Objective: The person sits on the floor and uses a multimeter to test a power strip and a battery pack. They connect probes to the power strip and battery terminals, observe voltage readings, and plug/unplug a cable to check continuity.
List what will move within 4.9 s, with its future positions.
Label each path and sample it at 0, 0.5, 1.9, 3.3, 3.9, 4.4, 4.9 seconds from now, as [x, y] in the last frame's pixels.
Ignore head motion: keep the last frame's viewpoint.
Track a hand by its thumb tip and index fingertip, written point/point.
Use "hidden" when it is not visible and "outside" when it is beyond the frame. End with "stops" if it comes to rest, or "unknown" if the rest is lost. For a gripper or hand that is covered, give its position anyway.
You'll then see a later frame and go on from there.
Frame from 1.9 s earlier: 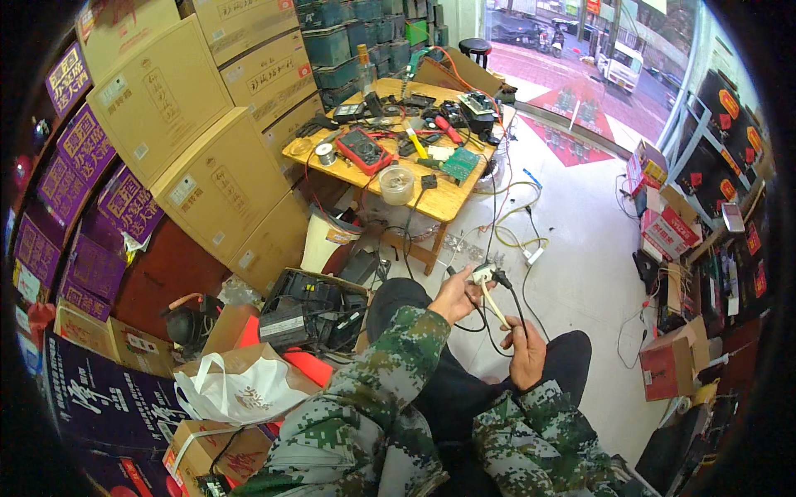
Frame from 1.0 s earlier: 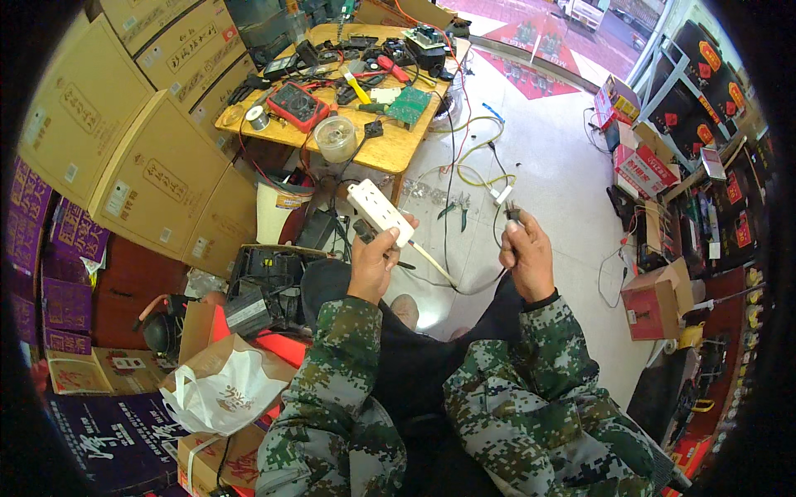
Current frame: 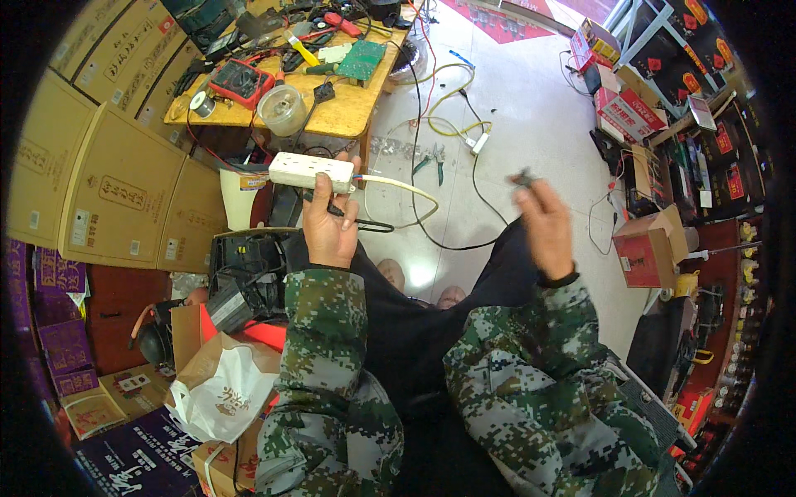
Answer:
white power strip: [311, 173] [339, 179] [364, 190] [390, 185] [375, 182] [386, 193] [398, 220]
black mains plug with cord: [522, 180] [415, 208] [404, 191] [406, 190] [392, 183] [388, 191] [395, 213]
black charger output connector with cable: [321, 203] [352, 212] [366, 224] [371, 208] [357, 205] [314, 219] [260, 264]
left hand: [316, 175]/[327, 158] [332, 180]/[357, 169] [356, 188]/[381, 181] [389, 194]/[399, 184] [375, 186]/[384, 177] [329, 205]/[329, 205] [266, 266]/[266, 236]
right hand: [516, 196]/[514, 185] [414, 213]/[413, 200] [405, 212]/[403, 185] [413, 193]/[417, 190] [413, 189]/[415, 187] [399, 184]/[400, 183] [390, 189]/[385, 187]

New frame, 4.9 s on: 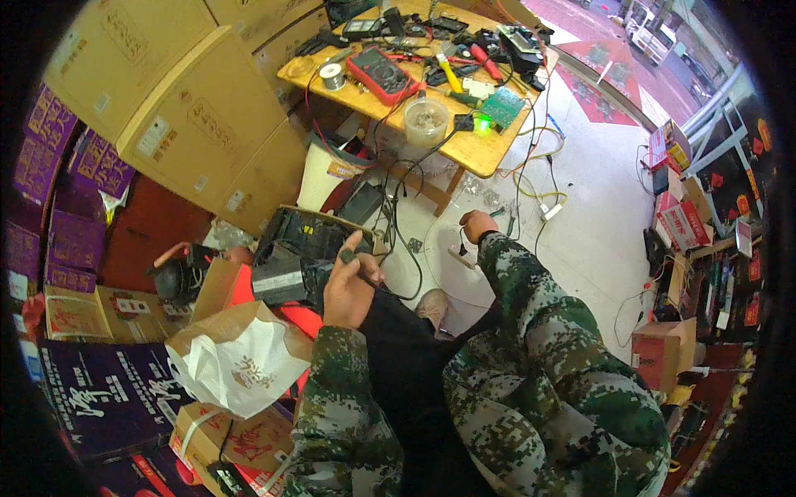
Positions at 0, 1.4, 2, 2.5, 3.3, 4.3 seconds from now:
white power strip: [461, 257] hidden [474, 233] stops
black charger output connector with cable: [347, 256] [358, 236] [364, 229] [364, 222] [359, 231] [408, 297]
gray multimeter probe with red lead: hidden [310, 60] [328, 61] [338, 61] [297, 85] [486, 257]
gray multimeter probe with black lead: hidden [317, 146] hidden hidden [325, 68] [484, 239]
left hand: [354, 260]/[360, 231] [351, 238]/[365, 229] [358, 232]/[374, 224] [360, 227]/[376, 217] [350, 236]/[369, 225] [396, 295]/[422, 276]
right hand: [467, 227]/[462, 223] [317, 155]/[319, 135] [328, 54]/[326, 54] [342, 58]/[341, 61] [338, 74]/[318, 59] [520, 239]/[493, 231]

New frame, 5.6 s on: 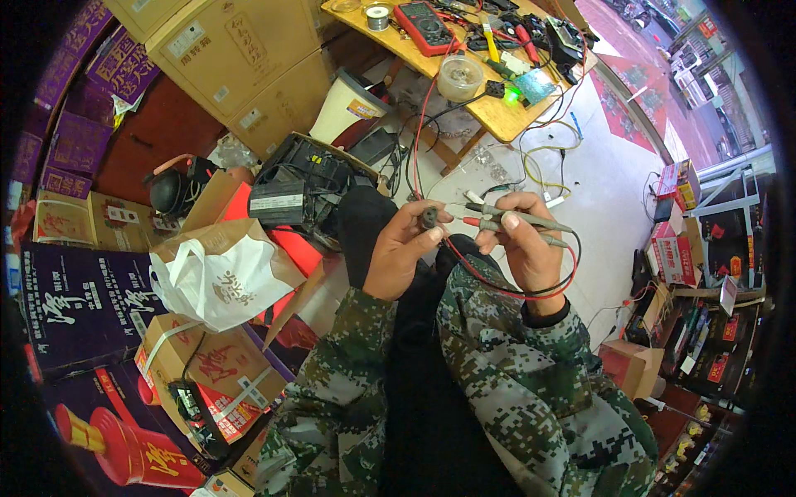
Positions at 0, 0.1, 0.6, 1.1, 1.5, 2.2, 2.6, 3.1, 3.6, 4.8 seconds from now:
black charger output connector with cable: [428, 219] [436, 222] [441, 226] [443, 226] [444, 227] [452, 234] [450, 233] [450, 233] hidden [441, 223]
left hand: [436, 233]/[440, 206] [444, 238]/[445, 211] [448, 239]/[450, 214] [448, 239]/[451, 214] [446, 241]/[452, 215] [446, 247]/[458, 219] stops
right hand: [512, 213]/[499, 205] [517, 211]/[508, 208] [517, 214]/[502, 213] [511, 218]/[496, 216] [505, 221]/[491, 218] [496, 215]/[492, 221] [496, 217]/[491, 222] [497, 216]/[491, 221] [497, 215]/[490, 219] [506, 216]/[495, 205]

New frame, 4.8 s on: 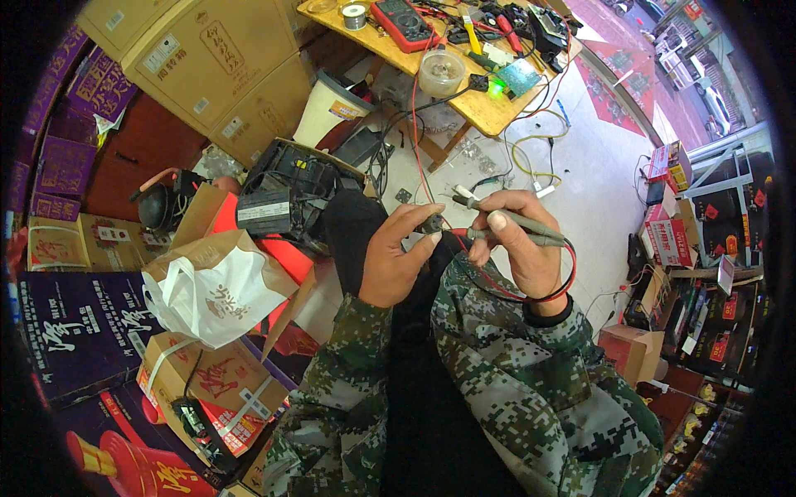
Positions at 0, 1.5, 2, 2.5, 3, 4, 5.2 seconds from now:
black charger output connector with cable: [430, 225] [428, 227] [430, 228] [420, 237] [402, 232] [425, 242] [428, 240]
gray multimeter probe with red lead: [502, 236] [482, 226] [484, 243] [458, 246] [436, 247] [469, 290] [466, 273]
gray multimeter probe with black lead: [510, 219] [519, 238] [513, 249] [503, 238] [527, 194] [530, 259] [495, 247]
left hand: [435, 239]/[441, 208] [427, 242]/[439, 208] [435, 241]/[442, 214] [435, 243]/[437, 224] [419, 239]/[420, 227] [423, 259]/[431, 221] [431, 252]/[434, 225]
right hand: [496, 216]/[484, 205] [490, 242]/[487, 217] [493, 256]/[483, 228] [480, 238]/[480, 220] [512, 189]/[514, 174] [503, 255]/[501, 252] [468, 252]/[470, 246]

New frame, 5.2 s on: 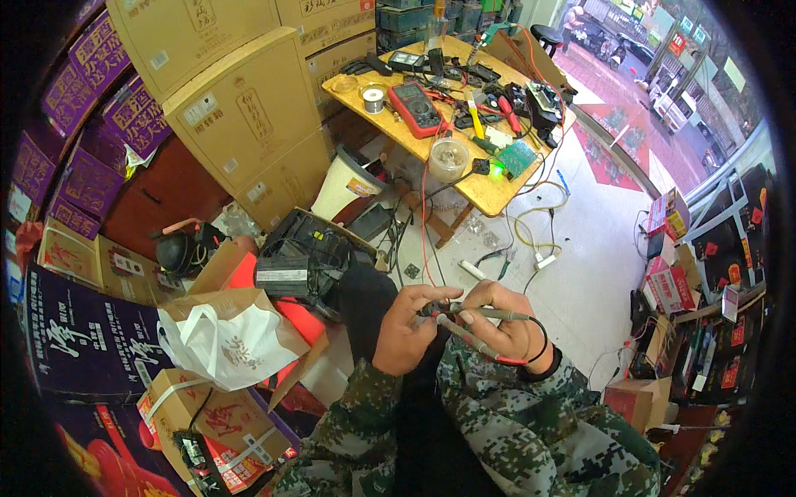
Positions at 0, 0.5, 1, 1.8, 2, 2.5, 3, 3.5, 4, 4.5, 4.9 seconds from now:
black charger output connector with cable: [433, 309] [434, 310] [434, 310] [445, 315] stops
gray multimeter probe with red lead: [466, 337] [463, 335] [486, 337] [491, 301] stops
gray multimeter probe with black lead: [490, 313] [488, 316] [501, 325] [510, 308] stops
left hand: [436, 319]/[439, 296] [437, 321]/[440, 298] [438, 316]/[439, 289] [452, 328]/[456, 305] stops
right hand: [467, 318]/[468, 314] [468, 340]/[457, 303] [478, 336]/[462, 321] [479, 317]/[471, 306] stops

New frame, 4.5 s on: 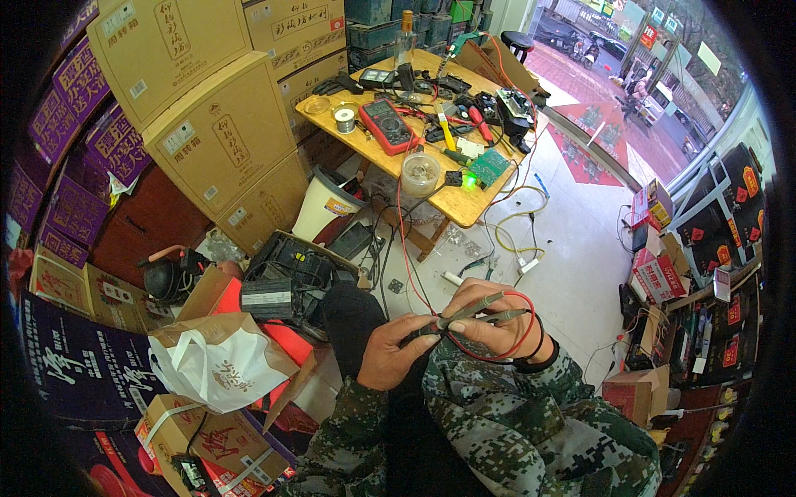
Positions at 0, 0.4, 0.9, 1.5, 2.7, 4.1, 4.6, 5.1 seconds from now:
black charger output connector with cable: [425, 329] [426, 330] [426, 330] [426, 330] [419, 334] [389, 324] [322, 313] [271, 310]
gray multimeter probe with red lead: [470, 309] [470, 310] [471, 310] hidden [456, 320] [496, 283] [470, 289] [508, 283]
gray multimeter probe with black lead: [489, 317] [490, 317] [490, 318] hidden [474, 323] [491, 273] [473, 286] [511, 273]
left hand: [434, 339]/[438, 320] [435, 340]/[438, 321] [434, 341]/[438, 321] [434, 341]/[438, 322] [429, 335]/[435, 311] [401, 328]/[404, 307] [336, 321]/[321, 295] [279, 315]/[272, 292]

